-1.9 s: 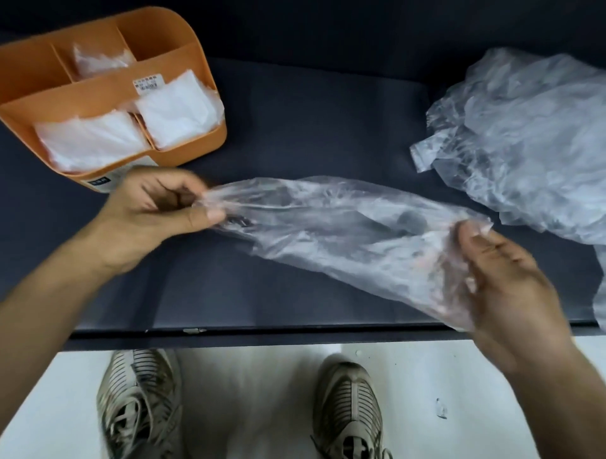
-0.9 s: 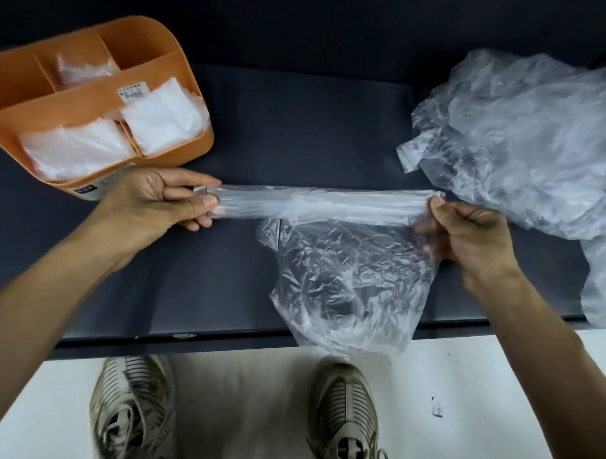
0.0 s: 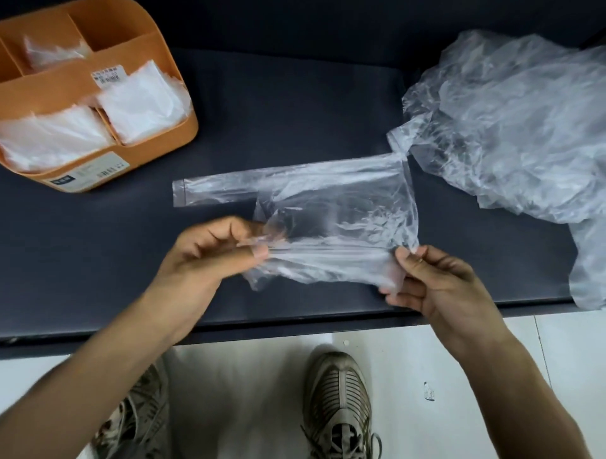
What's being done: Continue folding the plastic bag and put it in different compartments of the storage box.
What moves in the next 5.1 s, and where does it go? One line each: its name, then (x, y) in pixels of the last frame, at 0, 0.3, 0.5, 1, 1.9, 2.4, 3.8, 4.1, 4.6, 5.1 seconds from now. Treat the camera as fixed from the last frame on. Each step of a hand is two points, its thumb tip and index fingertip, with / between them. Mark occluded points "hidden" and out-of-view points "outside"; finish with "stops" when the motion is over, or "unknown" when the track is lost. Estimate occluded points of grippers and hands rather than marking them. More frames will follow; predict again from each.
clear plastic bag: (333, 218) (346, 215) (338, 209) (334, 211) (330, 213) (334, 215) (327, 227) (329, 234) stops
left hand: (273, 257)/(249, 265) (251, 262)/(234, 250) (230, 248)/(233, 230) (211, 276)/(229, 242) (222, 248)/(219, 248) (202, 266)/(185, 272) (211, 199)/(201, 162) (273, 280)/(270, 229) (294, 209)/(287, 152) (273, 329)/(278, 286)
right hand: (395, 252)/(399, 265) (418, 239)/(419, 246) (417, 240)/(419, 248) (416, 249)/(412, 239) (402, 265)/(403, 248) (404, 266)/(410, 246) (328, 294)/(347, 256) (327, 287)/(343, 246) (333, 283)/(351, 233) (356, 307)/(368, 276)

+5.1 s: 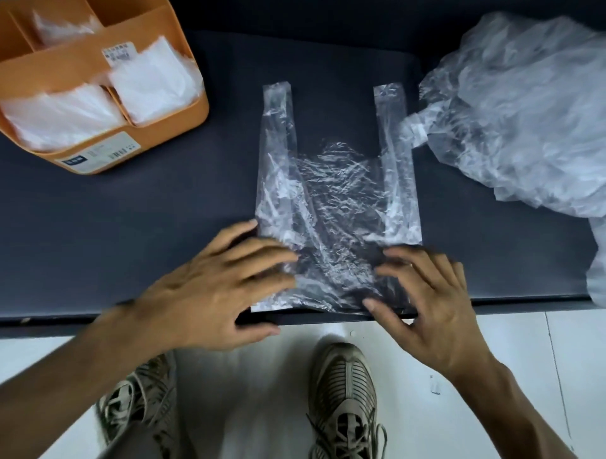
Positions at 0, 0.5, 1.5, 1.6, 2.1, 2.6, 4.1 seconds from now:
clear plastic bag: (337, 225) (336, 226) (324, 215) (323, 216) (319, 212) (318, 211) (300, 216)
left hand: (282, 317)/(287, 275) (279, 307)/(275, 277) (252, 240)/(250, 219) (244, 236)/(245, 220) (298, 269)/(289, 216) (251, 251)/(259, 227) (276, 264)/(271, 207)
right hand: (367, 298)/(379, 268) (394, 296)/(386, 271) (408, 228)/(410, 257) (407, 225)/(411, 250) (334, 256)/(340, 216) (365, 270)/(372, 224) (316, 253)/(332, 202)

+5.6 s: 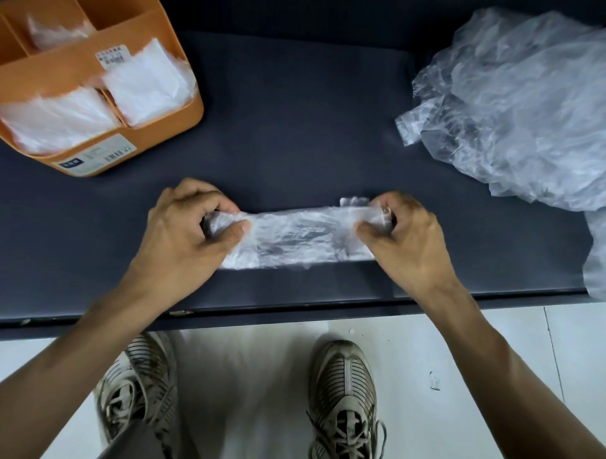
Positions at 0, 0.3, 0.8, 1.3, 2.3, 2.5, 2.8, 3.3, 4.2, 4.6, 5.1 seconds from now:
clear plastic bag: (299, 237) (300, 224) (307, 210) (313, 223) (309, 225) (308, 228) (315, 211) (325, 196) (311, 194) (313, 208) (312, 209)
left hand: (250, 223)/(236, 219) (248, 209)/(235, 196) (229, 231)/(249, 235) (233, 255)/(259, 267) (235, 253)/(258, 265) (236, 253)/(263, 243) (277, 266)/(279, 259) (299, 269)/(295, 238) (288, 242)/(296, 229) (290, 223)/(296, 210) (237, 191)/(210, 183)
right hand: (364, 222)/(370, 215) (366, 221)/(369, 182) (425, 204)/(411, 167) (340, 144)/(333, 128) (380, 205)/(367, 184) (372, 220)/(356, 217) (376, 200)/(357, 190) (331, 252)/(331, 246) (320, 257)/(322, 233) (330, 229)/(336, 202) (323, 261)/(320, 199)

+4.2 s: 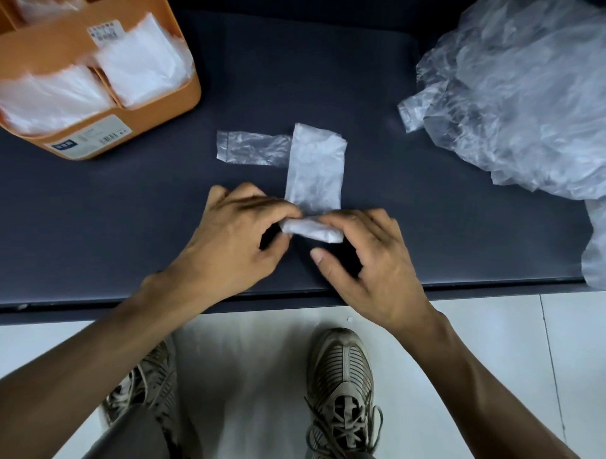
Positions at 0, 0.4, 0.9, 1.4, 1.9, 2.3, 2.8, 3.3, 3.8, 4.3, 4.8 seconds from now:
clear plastic bag: (312, 180) (314, 194) (313, 196) (299, 200) (302, 207) (297, 197) (296, 183) (288, 166) (279, 75) (174, 32) outside
orange storage box with compartments: (82, 54) (82, 54) (82, 54) (82, 54) (82, 54) (82, 54) (82, 54) (91, 59) (206, 118) (202, 109) (53, 37)
left hand: (288, 229)/(296, 215) (290, 210)/(296, 196) (237, 177)/(209, 168) (264, 177)/(256, 182) (286, 202)/(313, 187) (292, 195)/(289, 160) (278, 171)/(273, 166) (133, 135)/(139, 125) (220, 195)/(230, 187) (219, 192)/(225, 181) (120, 208)/(113, 128)
right hand: (321, 244)/(323, 220) (331, 215)/(337, 188) (324, 249)/(321, 185) (313, 253)/(301, 196) (320, 238)/(308, 208) (309, 199)/(305, 184) (308, 174)/(303, 174) (302, 165)/(303, 166) (294, 79)/(284, 71) (263, 97)/(274, 106) (367, 133)/(362, 114)

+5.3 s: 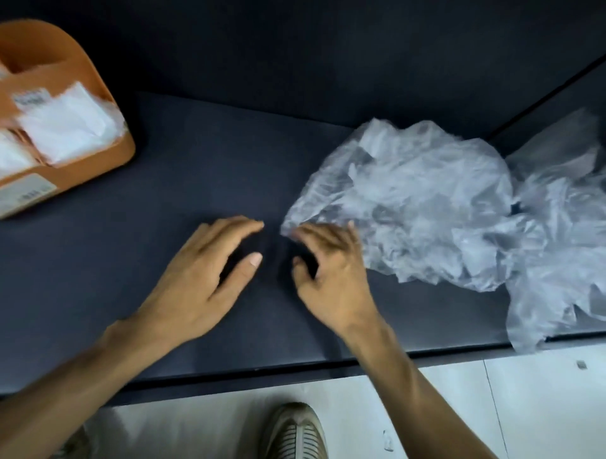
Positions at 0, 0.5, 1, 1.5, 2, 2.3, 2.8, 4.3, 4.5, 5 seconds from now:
clear plastic bag: (327, 203) (311, 283) (335, 235) (282, 204) (296, 252) (278, 245) (254, 311) (236, 296) (235, 292) (238, 288)
pile of crumpled plastic bags: (464, 208) (471, 256) (523, 237) (517, 235) (467, 233) stops
left hand: (257, 259)/(262, 226) (264, 272)/(264, 266) (249, 250)/(252, 224) (205, 218)/(194, 199) (250, 341)/(269, 309) (196, 232)/(184, 216) (206, 233)/(200, 229) (192, 201)/(193, 210) (185, 194)/(183, 208) (171, 187)/(180, 208)
right hand: (303, 261)/(296, 238) (342, 260)/(344, 230) (429, 204)/(439, 178) (405, 245)/(413, 229) (335, 252)/(349, 244) (331, 256)/(347, 243) (305, 277)/(299, 268) (360, 269)/(357, 263) (368, 267)/(356, 255) (380, 257)/(364, 275)

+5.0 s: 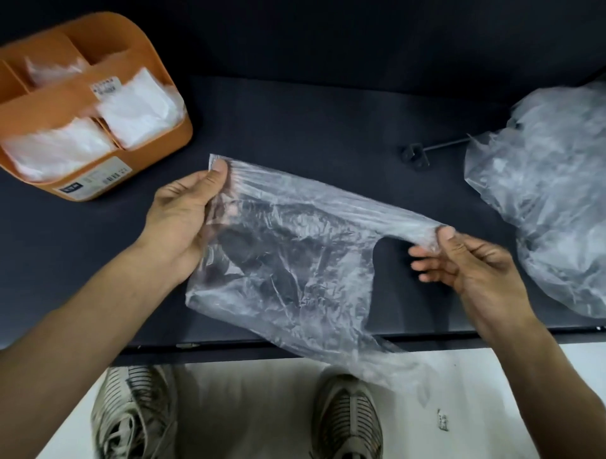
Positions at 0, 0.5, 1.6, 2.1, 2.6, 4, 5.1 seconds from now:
clear plastic bag: (294, 260) (308, 313) (278, 291) (309, 246) (312, 247) (326, 239) (305, 240)
left hand: (228, 163)/(236, 184) (306, 192)/(308, 216) (233, 207)/(233, 177) (236, 237)/(235, 211) (193, 229)/(191, 206) (219, 256)/(224, 235) (269, 325)/(261, 292)
right hand: (441, 228)/(421, 248) (339, 233)/(333, 217) (317, 227)/(321, 227) (362, 200)/(372, 178) (334, 217)/(342, 171) (375, 267)/(378, 246) (340, 301)/(351, 254)

